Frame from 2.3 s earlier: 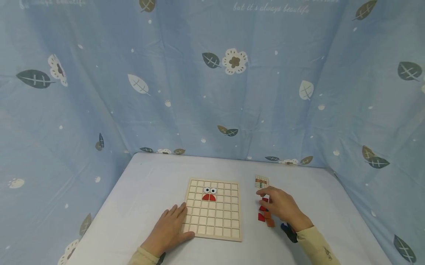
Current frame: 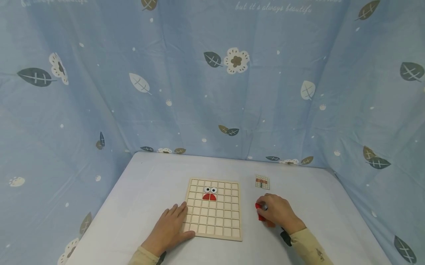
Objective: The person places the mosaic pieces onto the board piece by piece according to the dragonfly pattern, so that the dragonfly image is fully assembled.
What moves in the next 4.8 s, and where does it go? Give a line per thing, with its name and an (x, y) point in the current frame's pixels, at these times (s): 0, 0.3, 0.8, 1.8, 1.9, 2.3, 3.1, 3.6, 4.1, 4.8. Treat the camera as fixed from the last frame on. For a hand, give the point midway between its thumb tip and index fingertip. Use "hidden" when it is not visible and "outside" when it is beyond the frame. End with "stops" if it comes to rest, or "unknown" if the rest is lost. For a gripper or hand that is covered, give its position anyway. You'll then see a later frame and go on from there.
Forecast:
red quarter-circle tile: (258, 205) (254, 202) (235, 194) (207, 195) (205, 199) (205, 202) stops
right hand: (257, 210) (253, 206) (234, 198) (204, 199) (203, 203) (203, 205) (203, 206) (203, 206) (203, 206) (211, 202)

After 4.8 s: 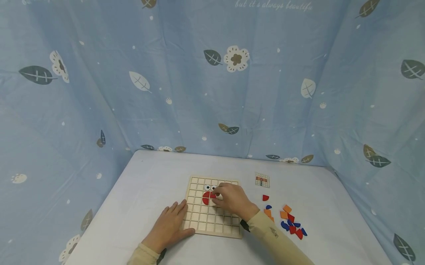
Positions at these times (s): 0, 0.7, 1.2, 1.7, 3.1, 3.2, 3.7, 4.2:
red quarter-circle tile: (266, 197) (266, 197) (266, 197) (266, 198) (259, 194) (257, 193) (241, 192) (226, 195)
right hand: (211, 200) (240, 196) (261, 197) (265, 201) (258, 200) (255, 199) (239, 197) (223, 199)

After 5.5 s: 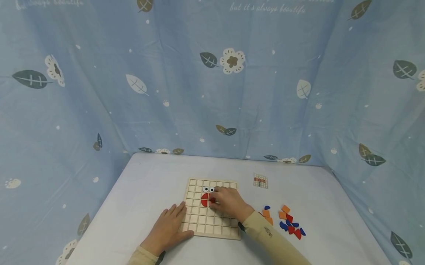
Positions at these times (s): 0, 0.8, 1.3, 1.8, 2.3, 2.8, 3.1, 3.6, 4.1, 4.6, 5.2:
right hand: (209, 205) (207, 207) (207, 207) (215, 201) (235, 195) (254, 196) (266, 199) (281, 206) (285, 210) (285, 215) (285, 211)

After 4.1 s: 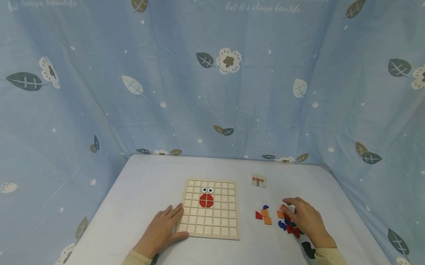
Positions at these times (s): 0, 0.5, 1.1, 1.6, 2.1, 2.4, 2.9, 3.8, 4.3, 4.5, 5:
orange square tile: (284, 207) (284, 208) (282, 205) (282, 204) (282, 203) (281, 201) (273, 192) (251, 191) (233, 187) (227, 188) (218, 194)
right hand: (283, 209) (283, 214) (283, 210) (284, 209) (283, 209) (282, 206) (274, 197) (252, 196) (232, 192) (226, 192) (216, 197)

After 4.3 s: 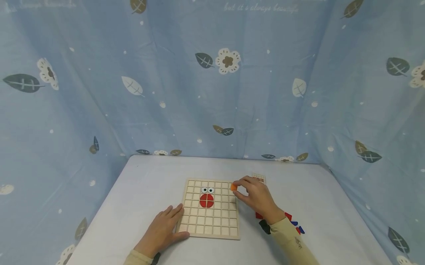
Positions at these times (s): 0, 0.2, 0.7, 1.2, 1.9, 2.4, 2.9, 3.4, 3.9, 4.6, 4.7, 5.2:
orange square tile: (233, 187) (227, 188) (219, 194) (218, 197) stops
right hand: (232, 192) (226, 192) (216, 198) (215, 200) (215, 201) (220, 197) (243, 199) (275, 200) (286, 215) (279, 218) (278, 218) (276, 214)

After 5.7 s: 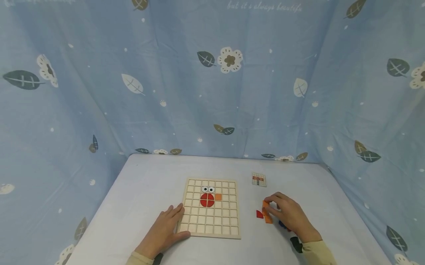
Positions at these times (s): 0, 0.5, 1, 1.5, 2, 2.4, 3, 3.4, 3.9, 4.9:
orange square tile: (266, 204) (245, 208) (228, 207) (219, 204) stops
right hand: (264, 209) (243, 211) (227, 212) (217, 207) (215, 207) (215, 208) (219, 208) (230, 206) (252, 208) (269, 223)

